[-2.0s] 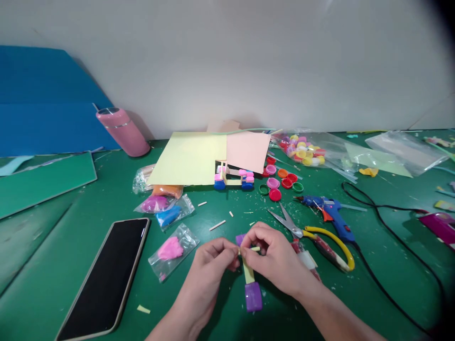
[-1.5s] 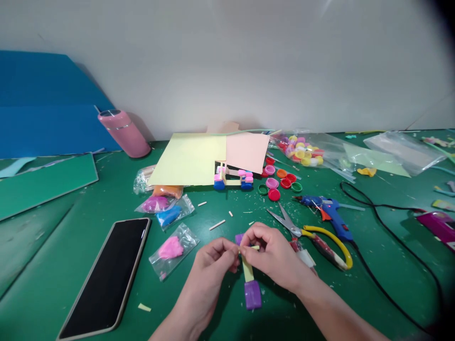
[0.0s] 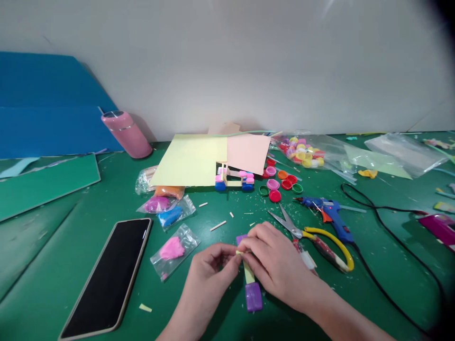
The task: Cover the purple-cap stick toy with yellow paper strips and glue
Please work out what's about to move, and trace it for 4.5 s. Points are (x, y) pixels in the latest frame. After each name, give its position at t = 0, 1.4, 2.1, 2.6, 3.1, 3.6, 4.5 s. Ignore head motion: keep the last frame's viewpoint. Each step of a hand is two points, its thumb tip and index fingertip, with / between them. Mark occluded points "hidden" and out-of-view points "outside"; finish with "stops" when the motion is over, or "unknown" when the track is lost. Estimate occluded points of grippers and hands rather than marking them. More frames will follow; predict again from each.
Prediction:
right hand: (244, 254)/(241, 257) (240, 245)/(251, 252) (243, 252)/(247, 253) (243, 254)/(249, 253) (243, 251)/(248, 253) (243, 246)/(245, 249) (243, 251)/(248, 254)

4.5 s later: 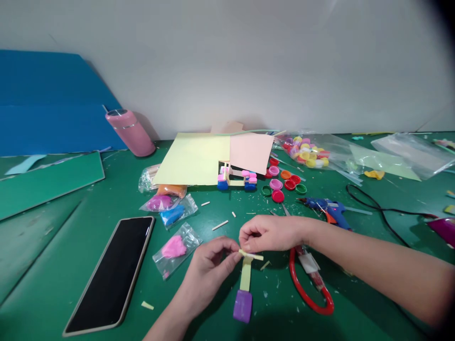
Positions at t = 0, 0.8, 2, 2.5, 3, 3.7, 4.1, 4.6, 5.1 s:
purple-cap stick toy with yellow strips: (246, 276) (245, 277) (252, 280) (253, 281) (255, 284) (255, 283) (258, 283) (259, 285) (258, 287)
left hand: (242, 254)/(243, 257) (241, 256)/(242, 254) (240, 262)/(248, 263) (240, 261)/(247, 264) (241, 265)/(249, 257) (246, 261)/(253, 264) (245, 264)/(258, 263) (249, 265)/(258, 264) (241, 272)/(248, 250)
right hand: (246, 252)/(251, 255) (244, 255)/(251, 258) (249, 261)/(250, 264) (249, 261)/(251, 267) (259, 267)/(252, 261) (257, 265)/(253, 263) (258, 267)/(251, 258) (285, 244)/(279, 252) unknown

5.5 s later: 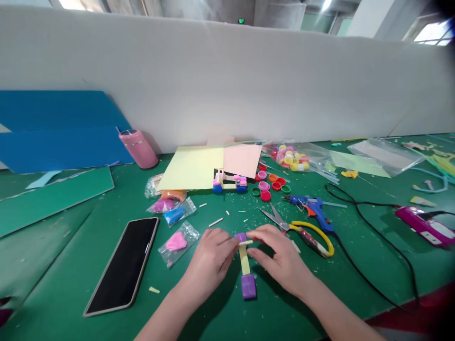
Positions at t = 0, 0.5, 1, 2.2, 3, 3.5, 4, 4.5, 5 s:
purple-cap stick toy with yellow strips: (245, 264) (245, 264) (247, 261) (230, 263) stops
scissors with red and yellow handles: (296, 235) (296, 235) (296, 235) (296, 235) (296, 235) (295, 239) (303, 243) (306, 241) (307, 239)
left hand: (236, 246)/(242, 246) (237, 247)/(244, 250) (241, 255)/(245, 244) (204, 244)/(211, 233) (187, 256)/(192, 269) (189, 260)/(194, 263) (182, 259)/(189, 264) (192, 256)/(194, 269) (220, 252)/(222, 238)
right hand: (252, 250)/(246, 239) (247, 244)/(241, 244) (252, 241)/(246, 243) (247, 234)/(240, 227) (291, 241)/(288, 228) (312, 239)/(306, 228) (316, 235)/(306, 227) (310, 256)/(299, 242) (243, 246)/(238, 234)

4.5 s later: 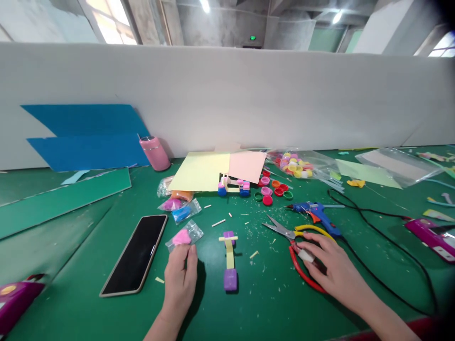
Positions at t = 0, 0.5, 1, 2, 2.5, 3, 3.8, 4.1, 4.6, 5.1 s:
left hand: (195, 249)/(196, 260) (220, 246)/(223, 234) (221, 241)/(226, 241) (223, 242)/(232, 238) (224, 244)/(232, 238) (225, 240)/(228, 239) (223, 243)/(229, 235) (221, 242)/(225, 233) (225, 241)/(230, 237) (213, 240)/(220, 230)
right hand: (309, 260)/(299, 246) (241, 242)/(237, 232) (236, 236)/(233, 241) (237, 235)/(234, 240) (238, 235)/(234, 241) (238, 235)/(233, 236) (246, 230)/(240, 228) (246, 232)/(242, 233) (242, 238)/(238, 243) (244, 259)/(244, 247)

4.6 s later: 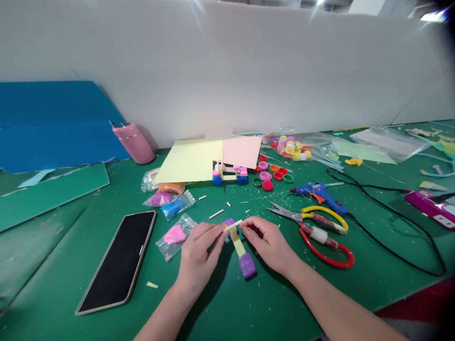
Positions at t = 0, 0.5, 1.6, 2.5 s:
left hand: (225, 234)/(230, 228) (210, 234)/(218, 222) (216, 235)/(222, 231) (215, 247)/(226, 253)
right hand: (245, 228)/(240, 234) (249, 251)/(247, 238) (245, 269)/(249, 254) (270, 250)/(266, 253)

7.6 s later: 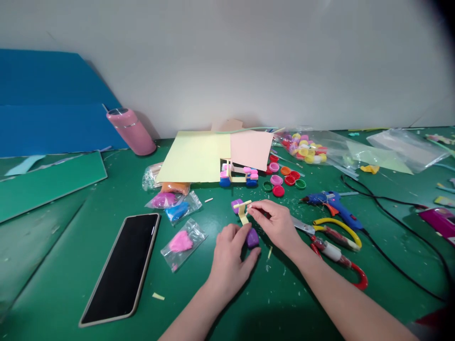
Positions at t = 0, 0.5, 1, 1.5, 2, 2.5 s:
long white stick: (249, 208) (244, 210) (245, 217) (247, 225) (249, 235) (247, 246)
left hand: (254, 248)/(253, 227) (253, 247)/(255, 232) (253, 246)/(255, 231) (254, 247)/(256, 231) (245, 245)/(249, 260) (249, 249)/(253, 264)
right hand: (252, 209)/(246, 210) (248, 212)/(243, 213) (246, 212)/(243, 215) (247, 212)/(243, 215) (249, 239)/(249, 245) (250, 243)/(245, 246)

